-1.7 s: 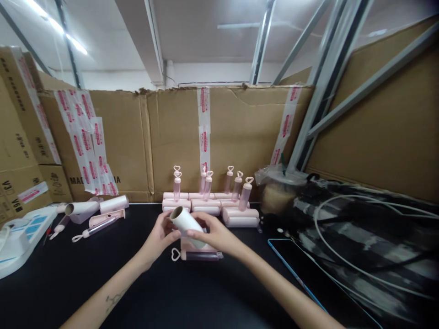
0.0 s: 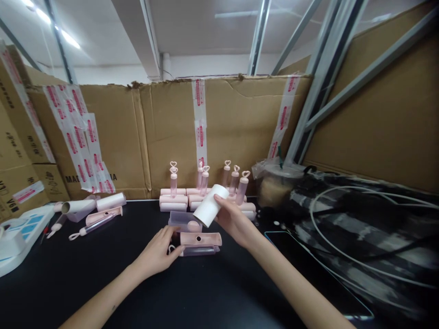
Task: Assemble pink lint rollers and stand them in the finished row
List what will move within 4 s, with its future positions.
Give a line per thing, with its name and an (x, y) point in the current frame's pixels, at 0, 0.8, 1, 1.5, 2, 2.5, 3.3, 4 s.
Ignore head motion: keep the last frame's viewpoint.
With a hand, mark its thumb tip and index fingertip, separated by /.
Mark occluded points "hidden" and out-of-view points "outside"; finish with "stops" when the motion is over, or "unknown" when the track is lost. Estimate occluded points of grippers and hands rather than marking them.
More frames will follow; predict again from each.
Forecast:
white adhesive paper roll: (211, 206) (215, 218) (211, 212) stops
pink roller frame: (201, 239) (201, 239) (201, 245) (199, 220) (188, 220) (190, 231) (188, 223) (189, 226)
translucent handle with heart loop: (195, 250) (183, 244) (170, 230) (172, 228) (175, 236) (178, 238) (177, 246) (166, 263)
left hand: (182, 248)/(182, 231) (177, 252)/(182, 242) (176, 234)/(173, 227) (177, 233)/(176, 228) (180, 240)/(179, 239) (179, 245)/(179, 235) (185, 238)/(187, 250) (181, 238)/(188, 261)
right hand: (215, 195)/(211, 194) (209, 213)/(215, 197) (203, 228)/(199, 221) (199, 217)/(189, 210) (192, 231)/(185, 209) (190, 232)/(186, 213) (192, 233)/(183, 217) (193, 238)/(182, 221)

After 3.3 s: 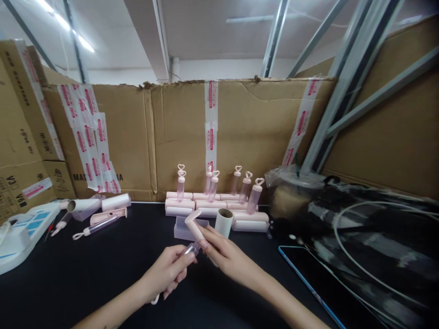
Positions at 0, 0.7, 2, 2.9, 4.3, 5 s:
white adhesive paper roll: (224, 223) (224, 223) (221, 227) (172, 239) (170, 243) (170, 242)
pink roller frame: (197, 232) (197, 235) (187, 254) (189, 247) stops
translucent handle with heart loop: (185, 258) (173, 277) (176, 294) (178, 287) stops
round pink end cap: hidden hidden hidden (192, 221) (182, 221) (179, 218)
left hand: (192, 248)/(194, 261) (189, 248)/(196, 274) (187, 249)/(172, 263) (182, 233)/(175, 228) (181, 236)/(180, 229) (180, 231)/(180, 228)
right hand: (201, 243)/(190, 224) (203, 249)/(190, 229) (218, 211)/(217, 202) (191, 219)/(191, 216) (185, 219)/(178, 215) (181, 217)/(175, 216)

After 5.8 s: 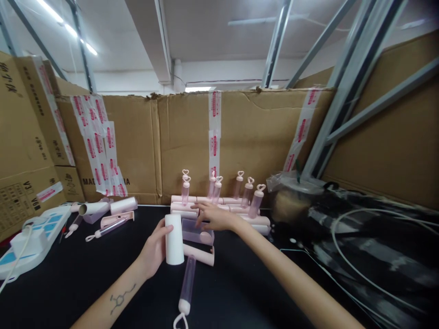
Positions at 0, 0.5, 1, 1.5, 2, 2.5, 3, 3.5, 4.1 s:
white adhesive paper roll: (174, 239) (176, 226) (180, 232) (213, 205) (202, 231) (193, 242) (192, 243) (191, 250) (190, 251)
pink roller frame: (197, 255) (197, 255) (197, 255) (200, 254) (206, 250) (200, 257) (199, 257) (197, 264) (193, 264)
translucent handle with heart loop: (187, 290) (187, 290) (187, 290) (187, 288) (204, 288) (195, 297) (196, 301) (198, 308) (194, 307)
round pink end cap: (205, 237) (201, 217) (198, 226) hidden hidden hidden hidden hidden hidden
left hand: (171, 223)/(174, 219) (174, 225)/(165, 215) (180, 234)/(174, 227) (186, 249)/(175, 229) (194, 256)/(180, 234) (181, 232)/(185, 233) (183, 234)/(188, 237) (185, 236)/(192, 244) (184, 237)/(185, 240)
right hand: (200, 230)/(194, 227) (202, 210)/(194, 207) (193, 241)/(194, 213) (226, 201)/(218, 198) (213, 227)/(211, 219) (200, 247)/(197, 227) (207, 233)/(206, 244) (204, 236)/(206, 246) (206, 234)/(213, 250)

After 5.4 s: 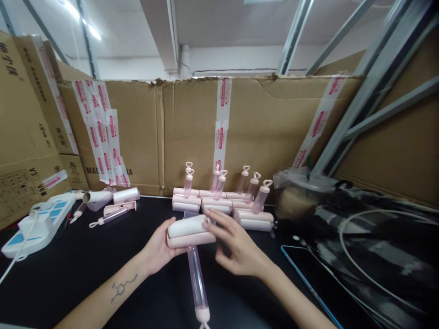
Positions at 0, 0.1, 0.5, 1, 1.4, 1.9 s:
white adhesive paper roll: (187, 227) (190, 228) (202, 215) (202, 239) (201, 249) (213, 225)
pink roller frame: (191, 239) (188, 243) (205, 205) (200, 228) (199, 237) (214, 216)
translucent handle with heart loop: (198, 284) (203, 287) (229, 194) (213, 206) (206, 218) (218, 198)
translucent purple roller cover: (193, 215) (193, 215) (193, 215) (204, 250) (205, 253) (215, 228)
left hand: (178, 218)/(190, 222) (177, 216)/(193, 222) (186, 232)/(178, 211) (190, 254)/(186, 229) (190, 253)/(187, 228) (189, 245)/(180, 218)
right hand: (214, 242)/(201, 225) (210, 247)/(194, 238) (211, 210)/(206, 212) (206, 228)/(207, 231) (204, 241)/(206, 239) (218, 229)/(219, 217)

